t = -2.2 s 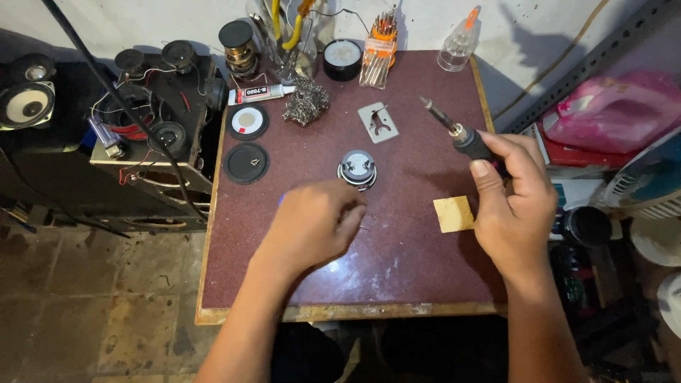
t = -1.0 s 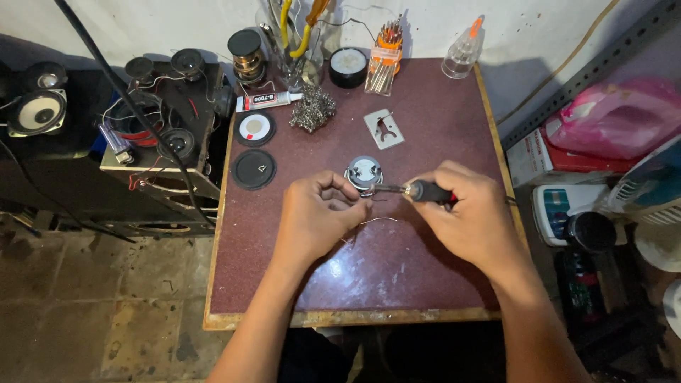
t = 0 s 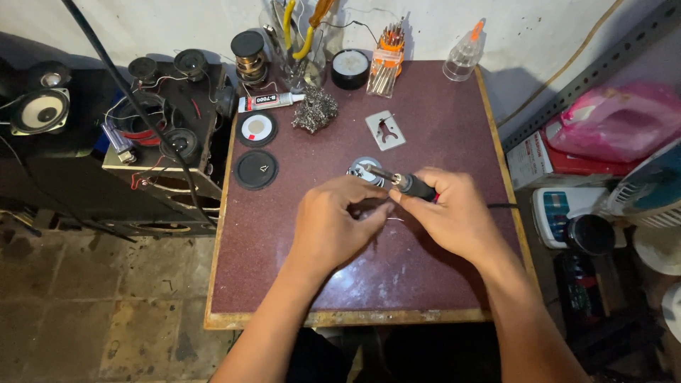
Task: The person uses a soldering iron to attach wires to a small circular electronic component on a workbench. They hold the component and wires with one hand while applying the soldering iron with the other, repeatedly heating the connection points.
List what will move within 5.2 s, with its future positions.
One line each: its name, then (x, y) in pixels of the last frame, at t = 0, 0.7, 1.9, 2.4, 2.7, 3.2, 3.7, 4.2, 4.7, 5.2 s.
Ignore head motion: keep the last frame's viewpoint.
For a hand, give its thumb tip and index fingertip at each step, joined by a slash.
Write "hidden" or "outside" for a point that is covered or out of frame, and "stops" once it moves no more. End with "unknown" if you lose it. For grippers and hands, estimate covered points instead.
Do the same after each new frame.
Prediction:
blue and black soldering iron: (416, 187) (442, 168) (461, 159) (475, 160) (470, 167) (464, 176) (470, 167) (469, 173) (461, 175) (461, 178)
short thin black wire: (363, 226) (366, 234) (363, 249) stops
solder wire on blue spool: (394, 219) (394, 219) (394, 219) (394, 219) (394, 219) (394, 219) (394, 219) (309, 234) (311, 227) (317, 226)
left hand: (387, 205)/(387, 193) (377, 201)/(379, 187) (351, 198)/(350, 198) unknown
right hand: (402, 196)/(402, 203) (421, 176)/(421, 166) (448, 164)/(463, 141) (463, 163)/(472, 142) (472, 171)/(465, 147) (473, 166)/(485, 145) (477, 155)/(493, 152) (478, 162)/(482, 152) (474, 162)/(472, 152) (473, 166)/(473, 155)

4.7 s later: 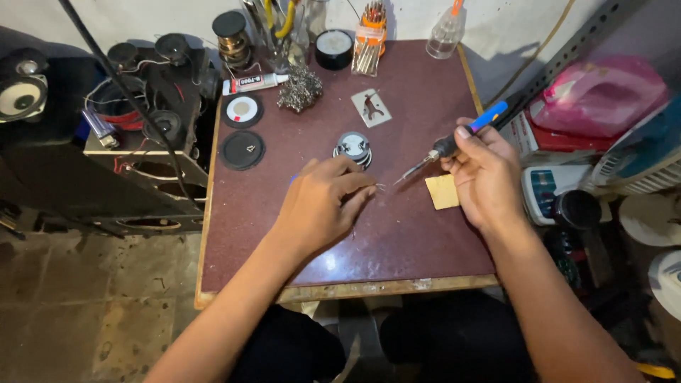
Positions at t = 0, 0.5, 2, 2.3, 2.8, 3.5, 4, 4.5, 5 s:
blue and black soldering iron: (448, 146) (448, 148) (441, 152) (439, 152) (434, 154) (435, 153) (434, 154) stops
left hand: (371, 191)/(373, 187) (368, 197)/(372, 194) (364, 194)/(373, 194) (363, 193)/(373, 191) (364, 194)/(376, 190) (360, 199)/(370, 195) (361, 195)/(368, 197) stops
right hand: (459, 131)/(458, 123) (459, 134)/(458, 124) (451, 139)/(454, 126) (447, 139)/(451, 125) (442, 140)/(447, 125) (445, 140)/(449, 124) (443, 141)/(448, 123) (438, 141)/(446, 122) (437, 143)/(445, 126)

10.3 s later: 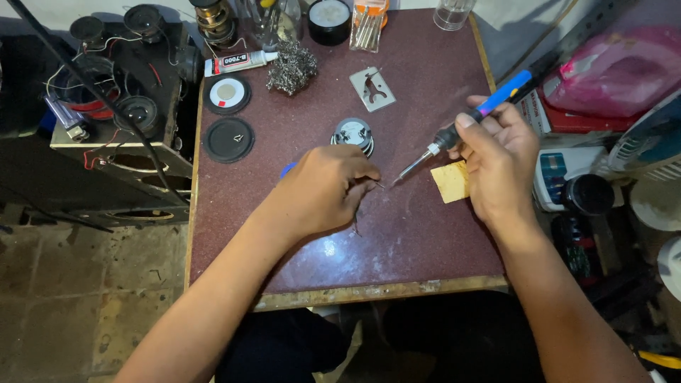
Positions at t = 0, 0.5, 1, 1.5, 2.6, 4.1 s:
blue and black soldering iron: (449, 136) (475, 126) (482, 124) (481, 125) (477, 127) (468, 130)
solder wire on blue spool: (288, 170) (287, 170) (372, 191) (365, 184) stops
left hand: (369, 185)/(377, 180) (370, 183)/(371, 184) (366, 188)/(371, 190) (372, 206)/(382, 197) (361, 182)/(362, 191) (367, 183)/(359, 175)
right hand: (460, 121)/(471, 102) (494, 112)/(501, 98) (502, 112)/(508, 101) (501, 112)/(508, 100) (496, 113)/(503, 100) (485, 115)/(493, 100)

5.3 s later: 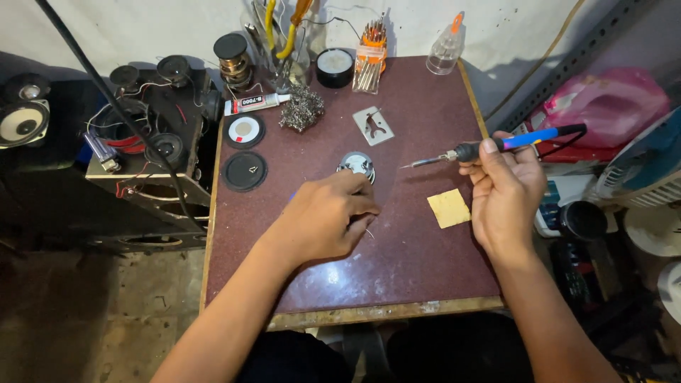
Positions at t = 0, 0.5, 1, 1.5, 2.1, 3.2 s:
short thin black wire: hidden hidden (340, 201) (350, 216) hidden hidden
left hand: (367, 222)/(373, 215) (370, 199)/(384, 184) (366, 190)/(375, 176) (359, 188)/(371, 180) (359, 221)/(359, 205) (370, 212)/(371, 208)

